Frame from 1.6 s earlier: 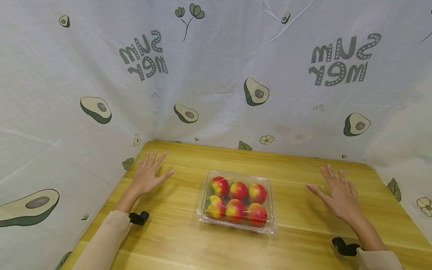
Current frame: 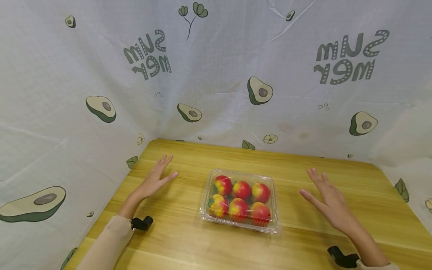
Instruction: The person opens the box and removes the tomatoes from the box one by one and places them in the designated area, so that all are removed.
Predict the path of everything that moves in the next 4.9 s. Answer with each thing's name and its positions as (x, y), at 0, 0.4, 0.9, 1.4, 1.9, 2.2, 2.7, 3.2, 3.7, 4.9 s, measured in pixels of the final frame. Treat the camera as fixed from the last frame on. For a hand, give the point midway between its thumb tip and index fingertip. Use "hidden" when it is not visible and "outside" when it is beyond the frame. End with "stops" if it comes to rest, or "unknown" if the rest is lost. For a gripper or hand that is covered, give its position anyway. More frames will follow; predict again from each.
left hand: (181, 164) (186, 168) (188, 172) (190, 176) (192, 180) (193, 186) (196, 191) (199, 198) (202, 203) (207, 213)
right hand: (316, 180) (310, 181) (303, 183) (297, 185) (288, 191) (282, 194) (272, 198) (262, 205) (253, 210) (240, 212)

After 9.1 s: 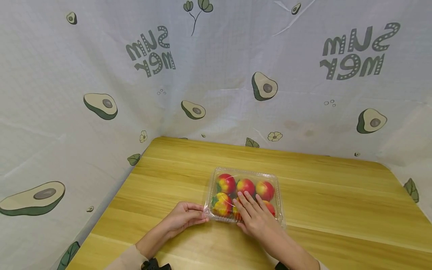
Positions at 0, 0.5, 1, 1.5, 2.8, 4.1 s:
right hand: (243, 212) (243, 212) (245, 211) (245, 209) (245, 201) (256, 182)

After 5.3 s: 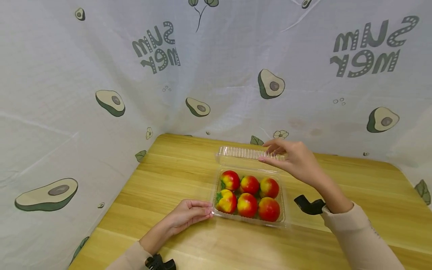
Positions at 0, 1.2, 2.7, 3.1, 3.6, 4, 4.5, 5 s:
right hand: (270, 156) (290, 141) (298, 132) (297, 132) (295, 134) (293, 136) (292, 138) (291, 143)

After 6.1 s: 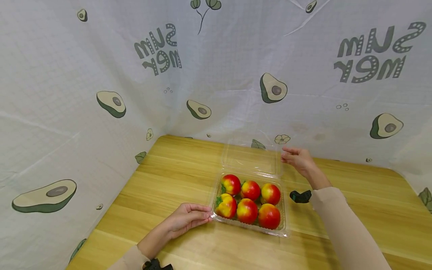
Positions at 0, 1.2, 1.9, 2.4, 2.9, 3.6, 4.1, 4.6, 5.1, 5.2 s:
left hand: (218, 215) (217, 215) (217, 216) (215, 206) (211, 193) (213, 185) (218, 184) (222, 186) stops
right hand: (291, 152) (290, 157) (290, 159) (294, 160) (300, 158) (307, 161) (306, 168) (300, 180) (294, 192) (293, 195)

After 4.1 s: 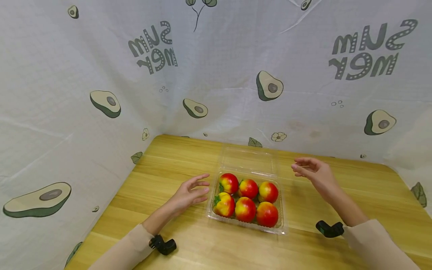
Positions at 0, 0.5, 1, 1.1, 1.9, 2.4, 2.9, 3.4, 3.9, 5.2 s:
right hand: (303, 165) (297, 177) (292, 189) (290, 192) (282, 207) (276, 213) stops

